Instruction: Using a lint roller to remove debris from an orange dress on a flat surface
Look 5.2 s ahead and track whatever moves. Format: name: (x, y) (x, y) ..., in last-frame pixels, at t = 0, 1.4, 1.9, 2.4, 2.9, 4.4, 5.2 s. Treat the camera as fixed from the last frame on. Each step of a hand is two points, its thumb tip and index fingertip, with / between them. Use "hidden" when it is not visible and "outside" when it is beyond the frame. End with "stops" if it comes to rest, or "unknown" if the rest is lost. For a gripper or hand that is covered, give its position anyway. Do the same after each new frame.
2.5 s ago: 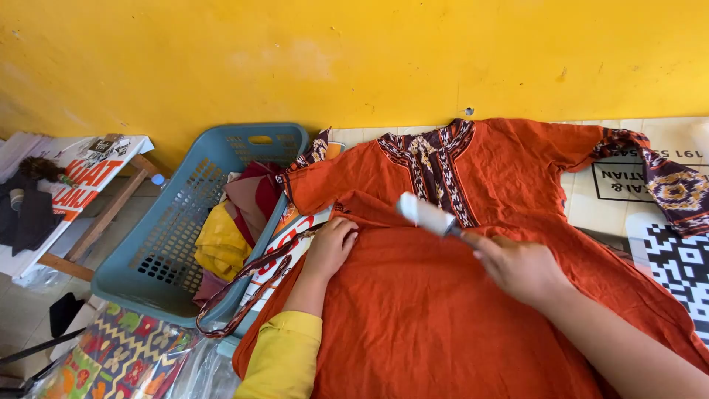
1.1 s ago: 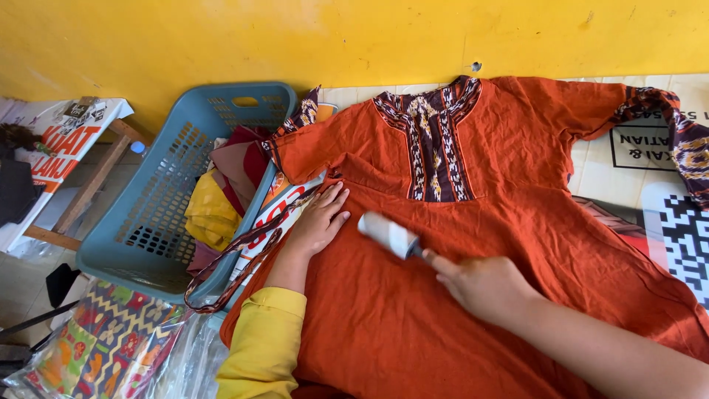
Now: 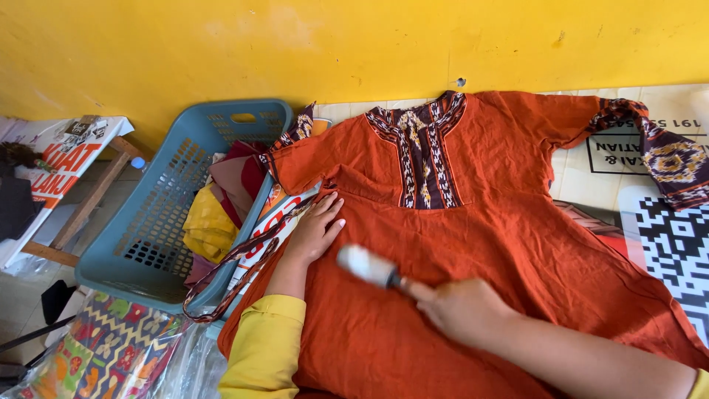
lint roller with gray handle: (383, 273) (432, 323) (464, 369) (477, 187) (476, 232) (479, 334) (518, 277)
orange dress with patterned trim: (449, 260) (449, 260) (449, 260) (453, 261) (459, 283) stops
left hand: (342, 220)/(342, 200) (342, 223)/(343, 202) (343, 223)/(344, 200) (352, 226)/(347, 205) (418, 228)/(427, 216) (419, 232)/(431, 207) (446, 398)/(434, 314)
right hand: (421, 306)/(401, 281) (481, 313)/(458, 311) (514, 346)/(496, 345) (524, 203)/(508, 189) (531, 264)/(515, 237) (541, 316)/(516, 317) (586, 279)/(565, 286)

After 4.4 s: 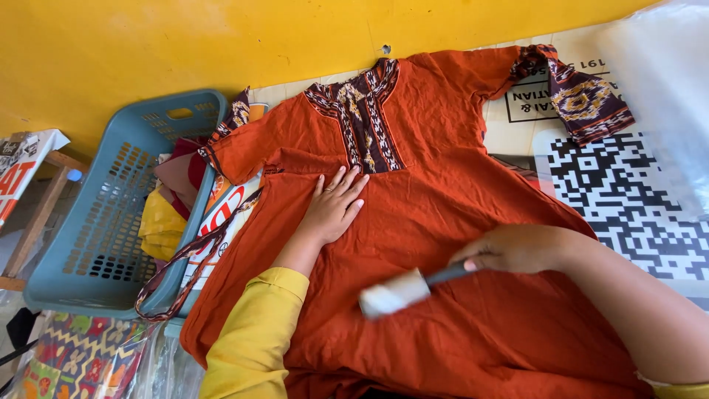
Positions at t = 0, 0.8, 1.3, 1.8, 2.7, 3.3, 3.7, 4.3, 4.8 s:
lint roller with gray handle: (413, 287) (447, 230) (485, 358) (460, 326) (435, 300) (462, 363) (441, 335) (441, 324) (447, 219)
left hand: (360, 202)/(368, 177) (393, 350)/(375, 276) (388, 359)/(370, 275) stops
right hand: (463, 261)/(446, 266) (504, 221)/(490, 231) (523, 314)/(499, 322) (511, 295)/(482, 303) (486, 284)/(459, 285) (505, 323)/(479, 330) (490, 308)/(463, 312) (490, 294)/(466, 299) (500, 220)/(477, 211)

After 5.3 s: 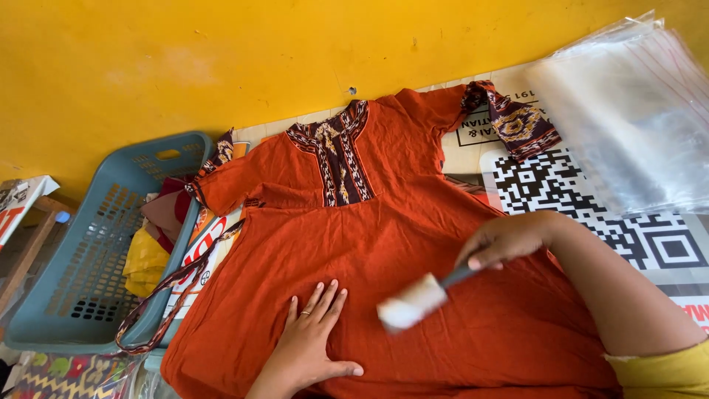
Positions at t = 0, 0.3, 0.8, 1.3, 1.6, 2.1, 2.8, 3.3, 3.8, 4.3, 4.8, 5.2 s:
lint roller with gray handle: (428, 294) (445, 162) (453, 228) (434, 213) (408, 236) (530, 166) (520, 168) (517, 169) (476, 261) (467, 299) (500, 326) (456, 356)
left hand: (362, 373)/(344, 290) (379, 302)/(374, 260) (373, 229)/(375, 198) (379, 259)/(365, 195) (377, 260)/(365, 195) (381, 250)/(381, 210) (383, 222)/(384, 223) (373, 217)/(372, 217) (374, 217)/(379, 199) stops
right hand: (470, 267)/(458, 278) (478, 186)/(477, 185) (483, 267)/(480, 256) (455, 254)/(454, 234) (437, 285)/(431, 257) (533, 211)/(539, 190) (528, 210)/(538, 192) (528, 211)/(537, 189) (499, 320)/(497, 291) (498, 361)/(492, 332) outside/(524, 372) outside/(484, 390)

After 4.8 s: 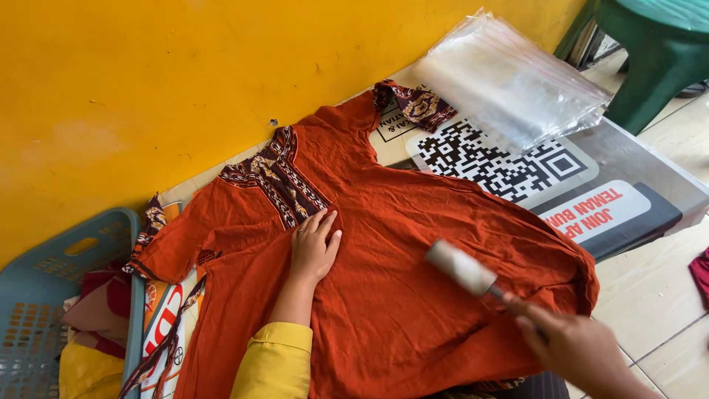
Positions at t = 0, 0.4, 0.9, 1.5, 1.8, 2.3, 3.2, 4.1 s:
lint roller with gray handle: (477, 277) (455, 317) (458, 301) (487, 257) (479, 252) (450, 200) (365, 169) (335, 161)
orange dress with patterned trim: (357, 266) (357, 266) (357, 266) (357, 266) (357, 266) (357, 266) (349, 260) (347, 256)
left hand: (338, 231)/(335, 212) (338, 232)/(334, 213) (337, 234)/(334, 214) (336, 234)/(333, 215) (336, 235)/(334, 215) (334, 236)/(331, 215) (282, 224)/(284, 211) (340, 224)/(342, 224)
right hand: (523, 326)/(509, 305) (511, 357)/(488, 333) (513, 340)/(489, 315) (524, 306)/(513, 283) (520, 304)/(505, 281) (483, 241)/(478, 218) (400, 191)/(389, 179) (367, 177)/(358, 172)

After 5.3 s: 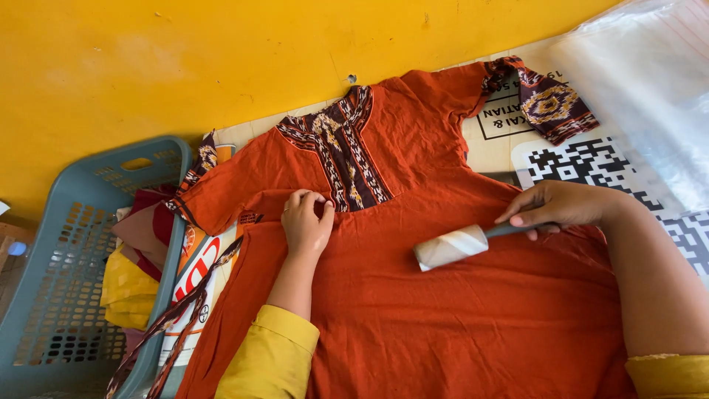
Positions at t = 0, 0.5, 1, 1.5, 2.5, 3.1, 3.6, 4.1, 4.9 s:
lint roller with gray handle: (470, 241) (466, 232) (666, 95) (668, 95) (679, 99) stops
orange dress with patterned trim: (399, 266) (399, 266) (399, 266) (399, 266) (408, 280) (399, 271) (391, 239) (377, 214) (379, 227)
left hand: (327, 205)/(322, 203) (330, 205)/(324, 204) (330, 206)/(325, 204) (353, 214)/(344, 203) outside (210, 327)/(212, 330) (213, 257)/(218, 257) (217, 208)/(219, 209) (229, 220)/(224, 222)
right hand: (513, 224)/(497, 228) (512, 216)/(495, 216) (668, 146)/(675, 121) (651, 148)/(688, 119) (663, 373)/(654, 335) (599, 261)/(604, 264) (533, 175)/(547, 174) (505, 122)/(510, 118) (505, 131)/(516, 133)

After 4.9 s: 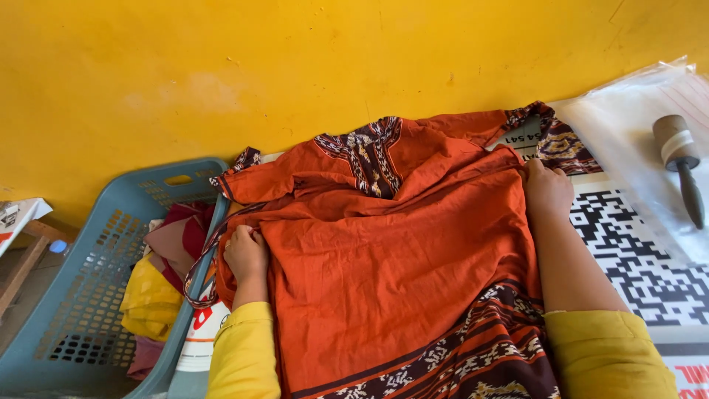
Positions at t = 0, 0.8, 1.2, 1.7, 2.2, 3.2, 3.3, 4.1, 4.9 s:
orange dress with patterned trim: (393, 255) (391, 263) (385, 222) (385, 200) (401, 229) (395, 214) (396, 215) (377, 218) (372, 221)
left hand: (254, 233)/(249, 234) (326, 256)/(323, 250) (357, 214)/(358, 216) (355, 183)/(356, 183) (288, 226)/(289, 218) (291, 193)/(267, 164) (294, 201)/(270, 175) (213, 311)/(205, 297) (256, 314)/(262, 306)
right hand: (519, 172)/(530, 174) (455, 232)/(444, 220) (423, 211)/(418, 205) (420, 173)/(415, 171) (539, 158)/(551, 146) (510, 132)/(532, 98) (519, 127)/(539, 98) (575, 195)/(580, 200) (487, 224)/(486, 219)

